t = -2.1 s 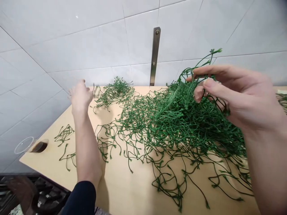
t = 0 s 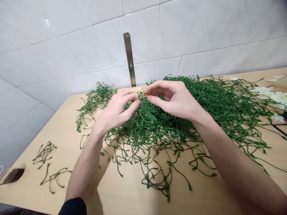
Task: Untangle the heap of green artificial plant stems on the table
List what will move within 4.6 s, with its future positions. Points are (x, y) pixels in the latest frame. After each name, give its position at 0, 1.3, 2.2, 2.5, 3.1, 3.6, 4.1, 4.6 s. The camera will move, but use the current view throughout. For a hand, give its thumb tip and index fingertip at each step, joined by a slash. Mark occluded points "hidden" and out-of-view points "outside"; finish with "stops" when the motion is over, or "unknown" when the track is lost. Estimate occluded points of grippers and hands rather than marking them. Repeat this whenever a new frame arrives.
bundle of green stems: hidden (135, 110) (139, 109) (139, 109) (139, 112) (143, 114) (153, 138) (152, 147)
left hand: (139, 101)/(138, 108) (136, 102)/(131, 110) (140, 106)/(138, 109) (141, 106)/(138, 110) (140, 106)/(137, 112) (144, 110)/(141, 114) (156, 133)/(149, 137) (151, 143)/(150, 150)
right hand: (146, 100)/(142, 96) (151, 102)/(147, 109) (145, 101)/(139, 103) (145, 104)/(142, 107) (143, 109)/(150, 112) (147, 105)/(150, 111) (159, 128)/(159, 135) (159, 144)/(159, 148)

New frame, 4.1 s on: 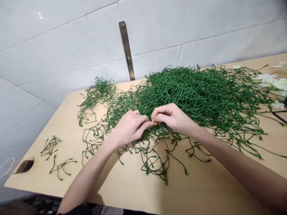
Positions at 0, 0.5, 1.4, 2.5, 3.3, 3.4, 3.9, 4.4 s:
bundle of green stems: (150, 128) (150, 138) (147, 139) (148, 141) (147, 139) (147, 140) (148, 142) (149, 143)
left hand: (153, 124)/(147, 128) (149, 134)/(148, 140) (148, 133)/(145, 143) (150, 134)/(146, 143) (148, 133)/(145, 141) (149, 134)/(146, 142) (152, 137)/(148, 141) (153, 138)/(149, 142)
right hand: (155, 118)/(156, 125) (157, 134)/(156, 138) (155, 138)/(154, 141) (156, 140)/(153, 146) (149, 136)/(151, 136) (151, 137)/(153, 136) (152, 140)/(156, 144) (154, 140)/(159, 145)

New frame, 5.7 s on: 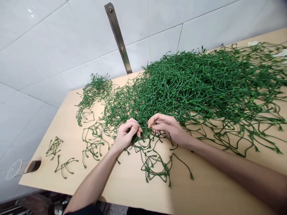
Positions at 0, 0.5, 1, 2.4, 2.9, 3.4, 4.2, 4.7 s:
bundle of green stems: (143, 134) (143, 134) (145, 134) (147, 135) (146, 136) (148, 138) (145, 133) (145, 133)
left hand: (139, 125)/(141, 135) (143, 128)/(143, 136) (145, 129)/(144, 138) (144, 129)/(144, 138) (145, 130)/(144, 138) (147, 132)/(147, 138) (142, 128)/(143, 135) (142, 126)/(143, 134)
right hand: (153, 127)/(151, 127) (149, 130)/(143, 129) (150, 130)/(150, 133) (155, 128)/(153, 133) (153, 138)/(155, 141) (156, 137)/(168, 141) (155, 127)/(154, 132) (153, 128)/(156, 132)

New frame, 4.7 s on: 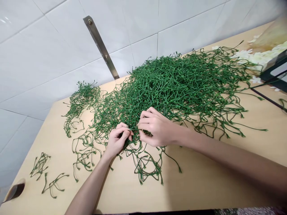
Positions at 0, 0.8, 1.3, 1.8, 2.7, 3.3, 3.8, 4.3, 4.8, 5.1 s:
bundle of green stems: (134, 136) (134, 136) (110, 127) (117, 131) (132, 138) (135, 156) (135, 154) (131, 156) stops
left hand: (130, 130)/(133, 137) (133, 133)/(134, 142) (88, 126)/(97, 125) unknown
right hand: (141, 130)/(145, 134) (141, 130)/(142, 138) (139, 123)/(132, 115) (134, 143)/(128, 122) (143, 114)/(158, 130) (132, 115)/(134, 130) (135, 135)/(134, 129) (135, 141)/(136, 131) (134, 122)/(137, 129) (133, 132)/(139, 134)

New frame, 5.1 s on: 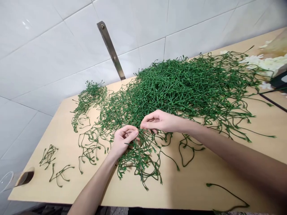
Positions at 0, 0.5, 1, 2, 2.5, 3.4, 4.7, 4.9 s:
left hand: (139, 132)/(138, 132) (139, 131)/(137, 131) (139, 131)/(138, 131) (141, 132)/(138, 133) (137, 131)/(137, 131) (138, 129)/(138, 132) (135, 127)/(134, 129) (137, 128)/(136, 131)
right hand: (138, 129)/(143, 131) (154, 125)/(164, 127) unknown

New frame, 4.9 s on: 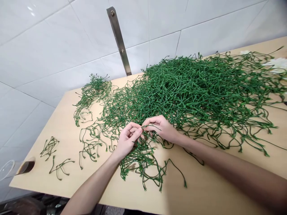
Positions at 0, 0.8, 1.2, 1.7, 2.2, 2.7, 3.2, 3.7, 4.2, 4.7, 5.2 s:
left hand: (144, 129)/(140, 131) (142, 131)/(139, 133) (139, 127)/(137, 127) (140, 129)/(136, 125) (143, 129)/(139, 139) (146, 133)/(143, 144) (147, 133)/(147, 142) (143, 129)/(139, 137) (142, 128)/(139, 138) (144, 129)/(140, 141) (143, 131)/(139, 144)
right hand: (143, 129)/(145, 132) (149, 131)/(149, 138) (144, 129)/(142, 128) (142, 131)/(146, 134) (142, 130)/(147, 133) (149, 136)/(157, 140) (148, 135)/(152, 143) (149, 132)/(150, 136) (142, 132)/(144, 134) (140, 131)/(144, 138) (145, 133)/(142, 140)

